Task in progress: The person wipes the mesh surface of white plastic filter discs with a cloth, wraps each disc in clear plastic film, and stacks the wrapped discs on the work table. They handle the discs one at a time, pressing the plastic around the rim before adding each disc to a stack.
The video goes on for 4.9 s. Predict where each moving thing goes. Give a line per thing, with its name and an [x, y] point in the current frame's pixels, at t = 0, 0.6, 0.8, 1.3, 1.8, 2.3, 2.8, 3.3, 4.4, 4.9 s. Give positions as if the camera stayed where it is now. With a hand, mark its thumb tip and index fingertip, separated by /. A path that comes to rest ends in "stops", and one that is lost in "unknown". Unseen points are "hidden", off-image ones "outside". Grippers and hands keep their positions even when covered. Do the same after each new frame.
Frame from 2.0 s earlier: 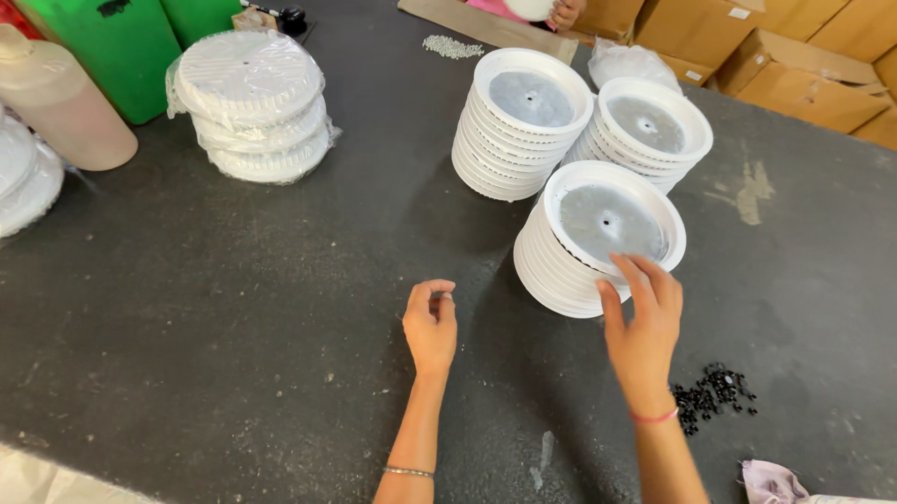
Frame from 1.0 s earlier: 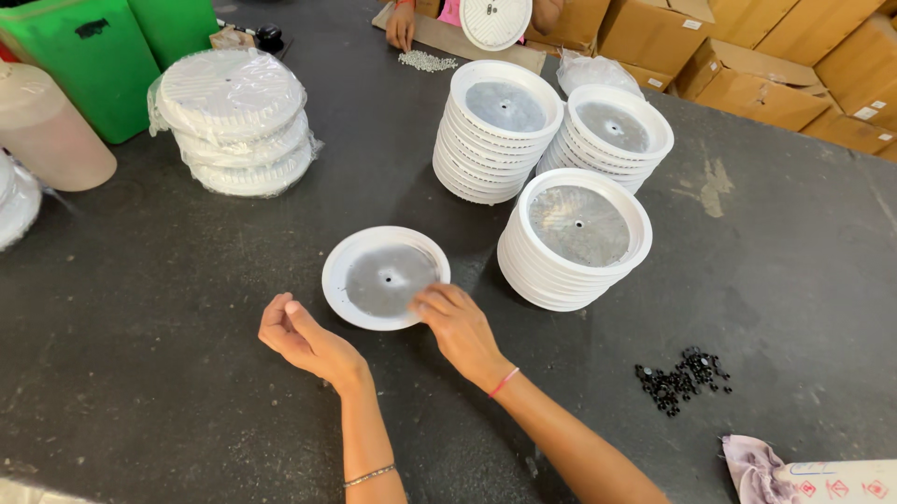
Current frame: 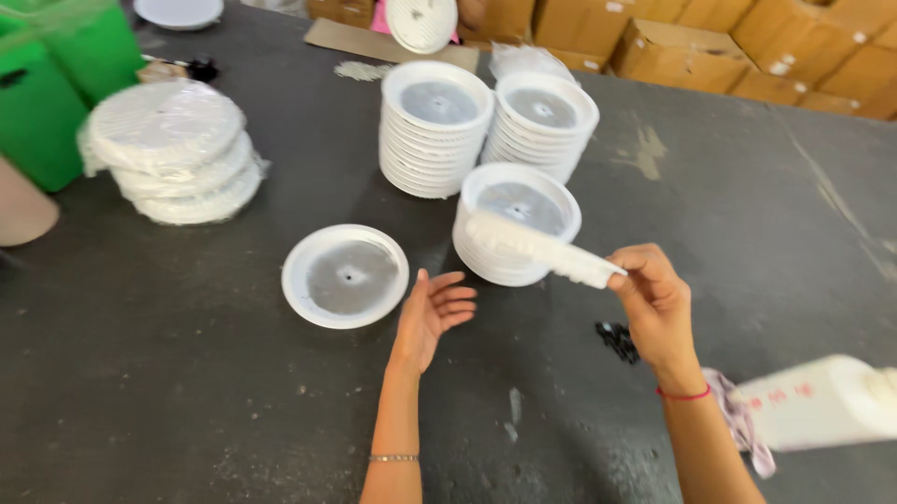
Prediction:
white plastic disc with grey mesh: [544, 249] [539, 394] [532, 389] [524, 385] stops
pale pink cloth: [734, 417] [734, 417] [734, 417] [708, 398] [793, 398] [863, 351] [852, 355] outside [691, 403] [585, 376]
white bottle with red print: [813, 403] [813, 403] [813, 403] [813, 403] [813, 403] [779, 396] [784, 404] outside [809, 401] [809, 401]
left hand: [420, 272]/[461, 277] [505, 353]/[513, 340] [500, 350]/[506, 337] [495, 347]/[499, 330] [494, 346]/[498, 333] [494, 346]/[498, 334] [493, 345]/[496, 334] [496, 345]/[499, 332] [485, 347]/[491, 323] [485, 348]/[498, 320]
right hand: [610, 276]/[609, 269] [675, 435]/[676, 420] [714, 473]/[712, 461] [722, 428]/[730, 407] [820, 435]/[817, 428] [874, 377]/[893, 379] [851, 371]/[887, 388] outside [718, 406]/[699, 408] [599, 393]/[597, 380]

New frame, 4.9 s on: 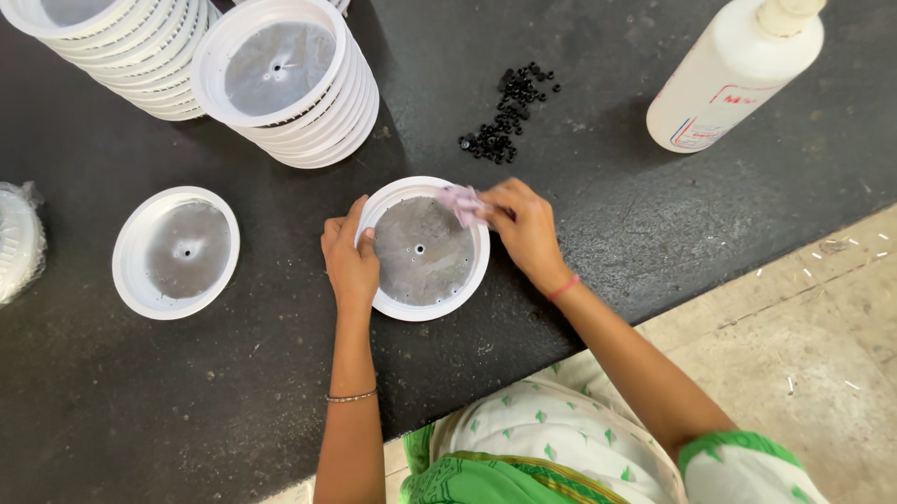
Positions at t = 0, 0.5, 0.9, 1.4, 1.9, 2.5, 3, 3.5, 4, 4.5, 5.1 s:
white plastic disc with grey mesh: [421, 249] [422, 250] [420, 251] [422, 250] [420, 242] [422, 235] [431, 232] [442, 219] [429, 228] [422, 232] [419, 216]
pale pink cloth: [464, 206] [442, 195] [472, 258] [439, 195] [461, 291] [443, 320] [435, 186] [347, 270] [472, 241] [463, 274] [514, 299]
left hand: [370, 233]/[364, 199] [369, 233]/[365, 201] [369, 232]/[365, 201] [368, 232]/[363, 202] [366, 230]/[360, 199] [366, 228]/[349, 201] [379, 274]/[364, 248] [353, 275]/[339, 249] [372, 266]/[347, 246] [346, 266]/[357, 255] [328, 249]/[332, 244]
right hand: [486, 213]/[479, 201] [464, 193]/[458, 189] [505, 263]/[476, 252] [466, 186]/[450, 181] [498, 294]/[473, 283] [482, 312]/[457, 304] [455, 192]/[443, 183] [375, 260]/[348, 259] [504, 243]/[476, 241] [493, 280]/[470, 272] [531, 302]/[518, 292]

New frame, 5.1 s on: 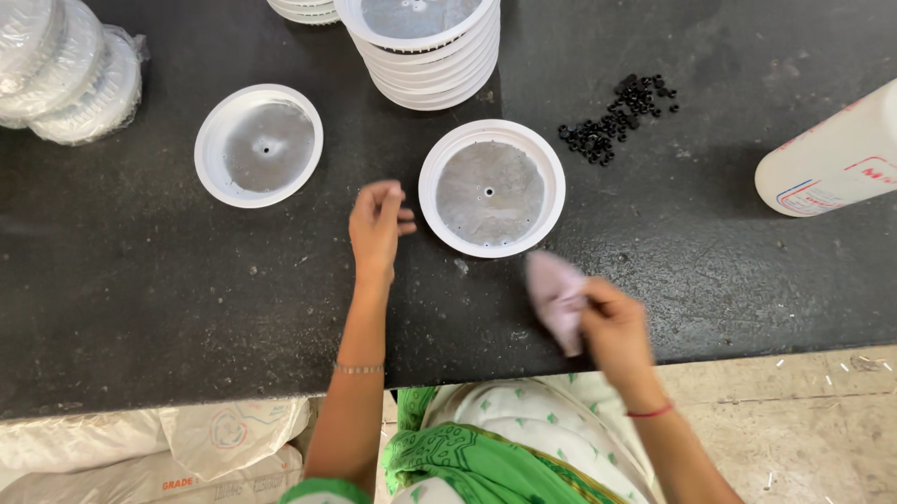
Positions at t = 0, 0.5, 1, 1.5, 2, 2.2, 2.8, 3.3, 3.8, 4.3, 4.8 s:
white plastic disc with grey mesh: [492, 189] [493, 205] [492, 237] [489, 242] [486, 244] [487, 244] [484, 244] [478, 236] [478, 233] stops
pale pink cloth: [558, 298] [636, 256] [635, 240] [550, 262] [554, 237] [546, 226] [540, 262] [541, 246] [536, 203] [531, 200] [495, 298]
left hand: [397, 190]/[400, 188] [430, 226]/[407, 194] [506, 274]/[525, 217] [509, 282]/[534, 224] [508, 284]/[534, 223] [507, 283]/[529, 230] [508, 278]/[530, 224] [505, 271]/[525, 212] [503, 274]/[524, 218] [499, 275]/[516, 225] [497, 261]/[526, 208]
right hand: [573, 307]/[564, 293] [647, 265]/[648, 249] [640, 247]/[641, 233] [578, 273]/[568, 261] [576, 256]/[572, 245] [571, 249]/[561, 242] [573, 275]/[561, 261] [570, 271]/[558, 256] [563, 214]/[557, 203] [562, 213]/[554, 202] [527, 308]/[513, 295]

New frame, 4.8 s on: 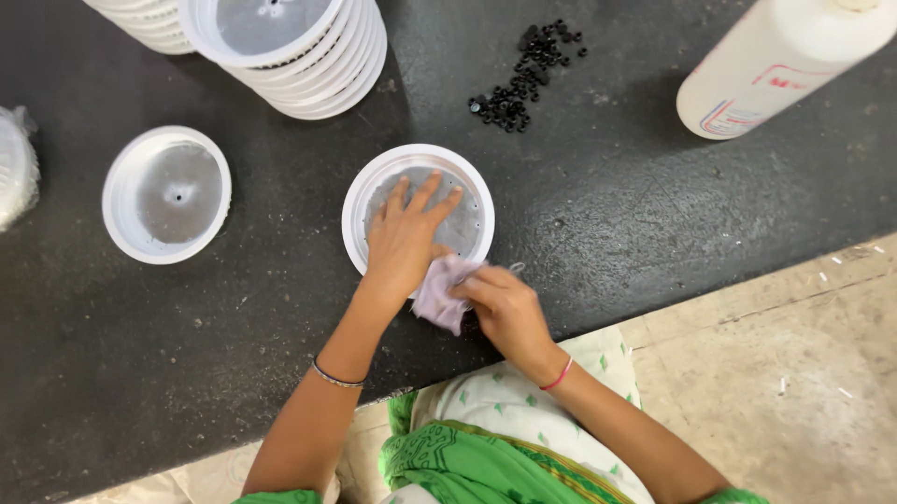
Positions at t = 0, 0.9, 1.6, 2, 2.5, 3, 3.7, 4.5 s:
white plastic disc with grey mesh: [167, 195] [167, 195] [167, 195] [167, 195] [167, 195] [167, 195] [171, 188] outside
white plastic disc with grey mesh: [418, 221] [424, 218] [429, 223] [411, 185] outside outside outside outside
pale pink cloth: [446, 291] [663, 185] [658, 182] [657, 180] [652, 178] stops
left hand: [446, 251]/[459, 190] [292, 225]/[342, 229] [350, 226]/[353, 233] [327, 204]/[324, 208] [195, 9]/[155, 0] [180, 3]/[181, 10] [139, 213]/[123, 222] [134, 30]/[122, 37]
right hand: [481, 293]/[462, 285] [651, 206]/[667, 175] [651, 200]/[667, 175] [653, 192]/[667, 172] [655, 179]/[662, 169] [659, 179]/[657, 167] [640, 127]/[639, 109] [641, 133]/[640, 108]

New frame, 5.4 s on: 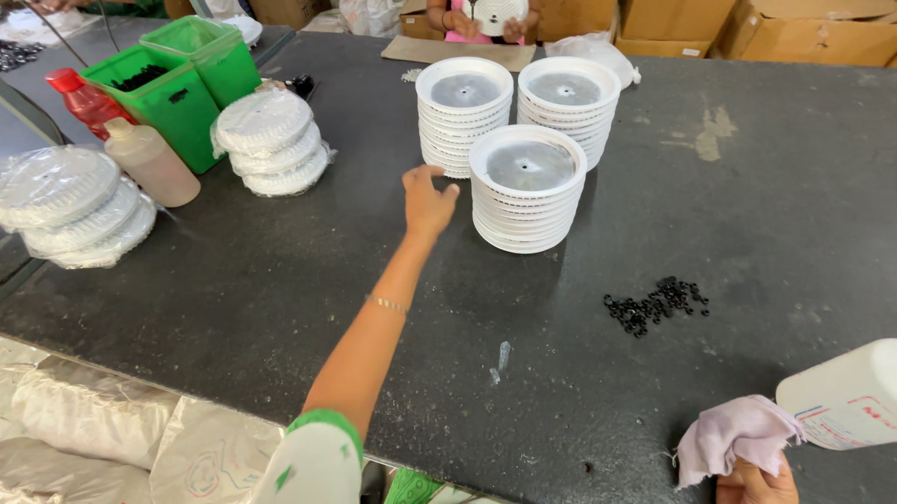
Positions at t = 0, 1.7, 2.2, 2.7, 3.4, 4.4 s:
pale pink cloth: [736, 437] [755, 416] [721, 393] stops
white bottle with red print: [844, 396] [878, 389] hidden hidden hidden hidden
pair of white ribbed plastic discs: [262, 123] [262, 123] [262, 123] [262, 123] [280, 155] [297, 204]
clear plastic film bag: [262, 123] [262, 123] [262, 123] [262, 123] [280, 155] [297, 204]
stack of plastic-wrapped white discs: [283, 167] [283, 167] [283, 167] [283, 167] [300, 202] [318, 241]
left hand: [463, 190]/[448, 171] [720, 441]/[737, 403] [443, 255]/[433, 228] [287, 189]/[282, 195] [307, 221]/[305, 222] [269, 200]/[240, 199]
right hand: [732, 419]/[739, 390] [834, 386]/outside [566, 269]/[616, 208] [427, 82]/[455, 11] [541, 408]/[569, 381] [537, 435]/[550, 405]

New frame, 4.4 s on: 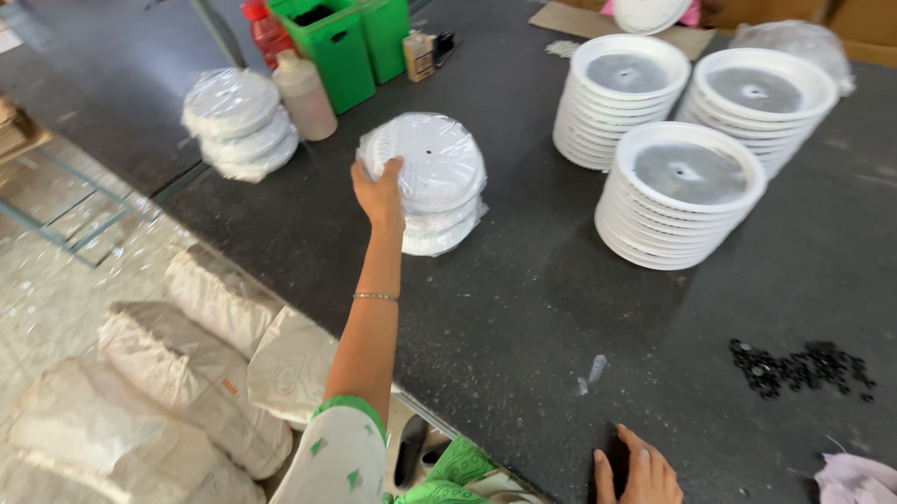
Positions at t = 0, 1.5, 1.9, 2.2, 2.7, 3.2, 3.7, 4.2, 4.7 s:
pair of white ribbed plastic discs: [423, 162] [595, 367] [584, 360] [588, 352] [615, 366] [617, 381] [606, 382] [646, 390] [626, 376]
clear plastic film bag: [423, 162] [614, 371] [617, 365] [635, 364] [659, 394] [655, 398] [624, 387] [562, 324] [548, 261]
left hand: [398, 153]/[371, 146] [595, 342]/[596, 335] [556, 292]/[554, 292] [588, 297]/[588, 298] [643, 303]/[644, 306] [654, 329]/[652, 317] [575, 295]/[571, 295] [534, 281]/[528, 250] [517, 263]/[536, 248]
right hand: [602, 458]/[625, 434] [628, 364]/[628, 356] [672, 378]/[664, 367] [658, 386]/[681, 368] [710, 474]/[705, 444] [723, 464]/[712, 438] [684, 433]/[677, 427] [722, 454]/[708, 452] [716, 432]/[712, 427]

